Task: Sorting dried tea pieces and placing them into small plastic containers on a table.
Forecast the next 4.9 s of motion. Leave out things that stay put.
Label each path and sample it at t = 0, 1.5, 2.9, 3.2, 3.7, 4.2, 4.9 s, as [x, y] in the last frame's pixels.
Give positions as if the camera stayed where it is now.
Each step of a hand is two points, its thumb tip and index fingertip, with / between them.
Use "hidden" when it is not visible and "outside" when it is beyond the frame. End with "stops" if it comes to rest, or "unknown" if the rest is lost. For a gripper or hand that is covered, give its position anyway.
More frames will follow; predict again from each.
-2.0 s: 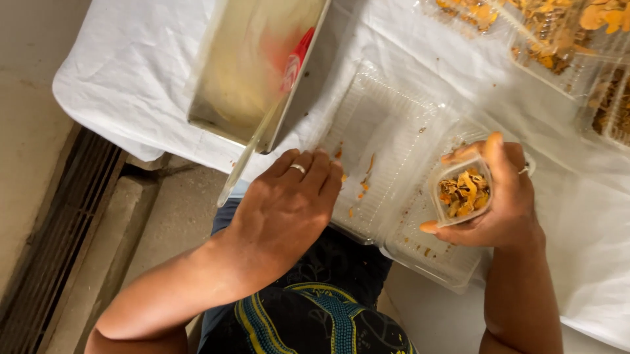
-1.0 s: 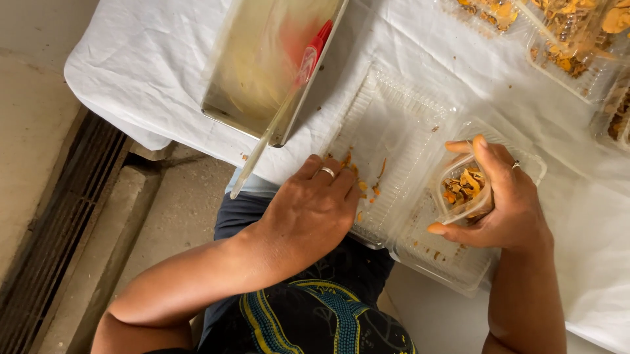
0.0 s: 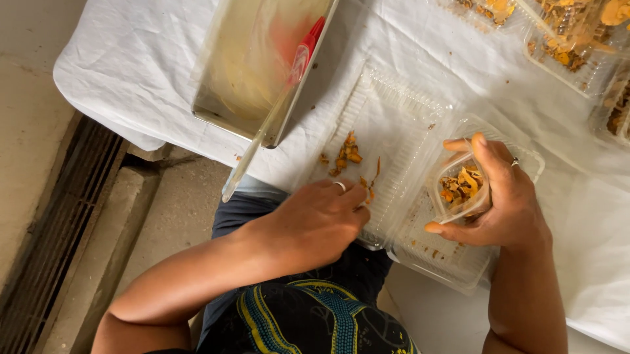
small clear plastic bag of dried tea: [460, 188] [458, 186] [459, 188] [458, 191] [471, 200] [469, 190] [467, 189]
pinch of dried tea crumbs: [348, 154] [365, 160] hidden hidden [470, 197] hidden hidden
left hand: [343, 218]/[350, 220] [352, 177]/[370, 147] [361, 175]/[365, 183] [381, 173]/[398, 176] [431, 206]/[492, 188] [363, 183]/[377, 176] [363, 171]/[356, 180]
right hand: [428, 227]/[481, 137] [429, 227]/[475, 134] [427, 228]/[475, 138] [425, 231]/[487, 143] [432, 235]/[527, 146] [437, 234]/[520, 141] [435, 232]/[510, 143]

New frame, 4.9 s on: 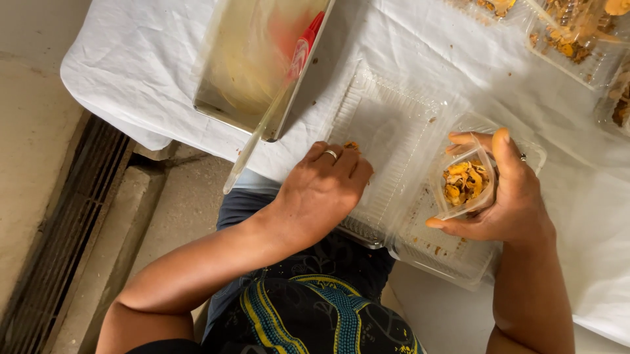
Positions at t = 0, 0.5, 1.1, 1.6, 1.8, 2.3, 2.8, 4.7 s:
small clear plastic bag of dried tea: [466, 183] [466, 181] [460, 179] [477, 193] [493, 189] [525, 200] [524, 210] outside
empty clear clamshell container: [423, 172] [423, 172] [423, 172] [423, 172] [423, 172] [423, 172] [423, 172] [388, 169]
left hand: [360, 165]/[354, 175] [363, 183]/[373, 171] [400, 161]/[412, 167] [452, 201]/[497, 190] [476, 269]/[480, 215] [468, 229]/[500, 218] [491, 225]/[490, 227] outside
right hand: [434, 227]/[507, 135] [434, 228]/[489, 135] [427, 222]/[499, 131] [429, 230]/[556, 147] [447, 220]/[589, 156] [545, 213]/[554, 160] [538, 230]/[542, 201] [417, 196]/[424, 169]

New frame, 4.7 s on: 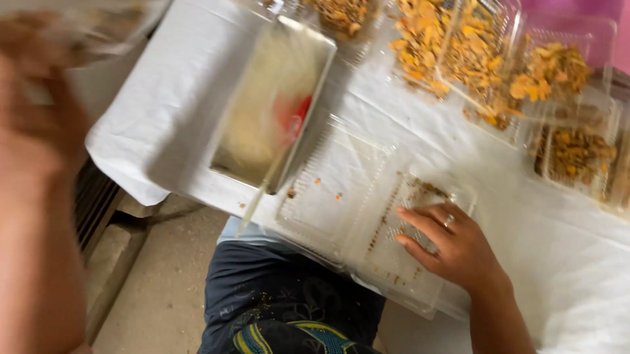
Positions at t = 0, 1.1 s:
small clear plastic bag of dried tea: [98, 28] [186, 89]
empty clear clamshell container: [374, 211] [504, 238]
left hand: [39, 54]/[54, 30] [113, 140]/[139, 131]
right hand: [399, 235]/[401, 212] [569, 281]/[569, 256]

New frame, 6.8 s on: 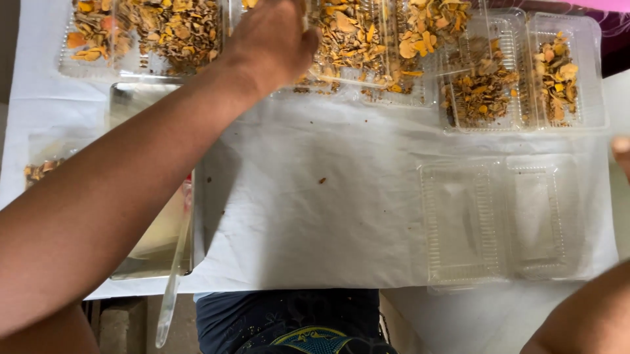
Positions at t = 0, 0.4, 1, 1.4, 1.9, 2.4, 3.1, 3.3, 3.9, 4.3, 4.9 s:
clear clamshell container of dried tea slices: [389, 34] [385, 44] [342, 187] [317, 214] [308, 202] [312, 187] stops
red silicone brush with clear handle: [181, 246] [181, 246] [181, 246] [181, 246] [181, 246] [181, 246] [181, 246] [189, 239] [110, 287] [281, 298] [248, 279]
dark-edged orange tea slice: hidden hidden hidden hidden hidden hidden hidden [334, 194] [360, 180] [348, 192] [412, 192]
left hand: [319, 32]/[300, 23] [322, 44]/[308, 39] [238, 222]/[253, 158] [242, 261]/[262, 230] [266, 287]/[270, 262] [238, 345]/[252, 315] [166, 303]/[169, 274] [174, 293]/[190, 264] outside/[76, 328] outside/[239, 347] [242, 347]/[222, 316]
right hand: outside/[626, 106] [479, 39]/[488, 54] [456, 212]/[460, 222] [440, 241]/[451, 225] [395, 224]/[404, 194] [407, 202]/[414, 183] [345, 199]/[332, 196] [350, 198]/[342, 187] [386, 182]/[387, 175] [378, 195]/[378, 188] [445, 183]/[444, 188]

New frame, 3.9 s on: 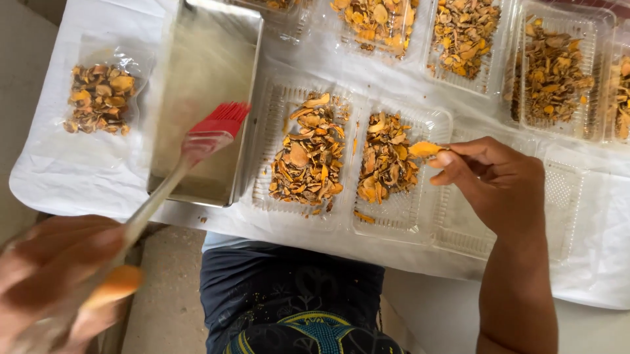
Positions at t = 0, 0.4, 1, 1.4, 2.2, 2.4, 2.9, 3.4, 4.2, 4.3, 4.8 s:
red silicone brush with clear handle: [153, 205] [341, 244] [308, 219] [303, 220] [327, 210] [356, 210] [327, 226] [318, 230] [320, 218] stops
dark-edged orange tea slice: [424, 149] [410, 160] [487, 169] [478, 161] [459, 145] stops
small orange tea slice: hidden hidden hidden hidden [397, 155] [412, 157] [469, 184] hidden hidden hidden hidden
small orange tea slice: hidden hidden hidden hidden hidden hidden hidden [394, 176] [464, 188] [455, 190] hidden
left hand: [130, 300]/[117, 236] [286, 319]/[286, 287] [287, 288]/[278, 249] [293, 255]/[275, 242] [327, 245]/[327, 219] [354, 232]/[350, 224] [327, 253]/[324, 237] [315, 257]/[311, 238] [321, 238]/[318, 222] [321, 239]/[317, 221] [324, 244]/[319, 230]
right hand: [442, 161]/[444, 155] [431, 173]/[433, 166] [511, 171]/[506, 178] [425, 162]/[429, 157] [406, 158]/[404, 150] [416, 155]/[418, 151] [478, 178]/[486, 175] [397, 178]/[401, 187] [471, 192]/[479, 201] [456, 188]/[466, 196] [405, 169]/[404, 169]

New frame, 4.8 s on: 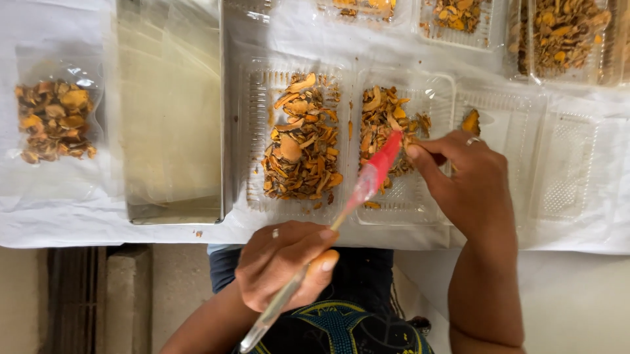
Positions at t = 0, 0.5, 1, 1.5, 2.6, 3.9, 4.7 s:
red silicone brush with clear handle: [330, 234] [356, 230] [321, 236] [362, 224] [315, 242] [310, 241] [366, 239]
small orange tea slice: [408, 144] [435, 151] hidden hidden hidden hidden hidden
small orange tea slice: hidden hidden [397, 118] [416, 130] [478, 146] hidden hidden
small orange tea slice: hidden hidden hidden hidden hidden [399, 152] [426, 166]
left hand: [336, 256]/[328, 241] [359, 250]/[356, 238] [318, 260]/[314, 244] [366, 246]/[360, 235] [312, 269]/[307, 250] [310, 262]/[306, 246] [364, 252]/[362, 253]
right hand: [413, 150]/[411, 150] [448, 153]/[447, 155] [406, 127]/[396, 110] [423, 134]/[422, 131] [390, 183]/[389, 178] [407, 158]/[409, 157] [433, 175]/[424, 171]

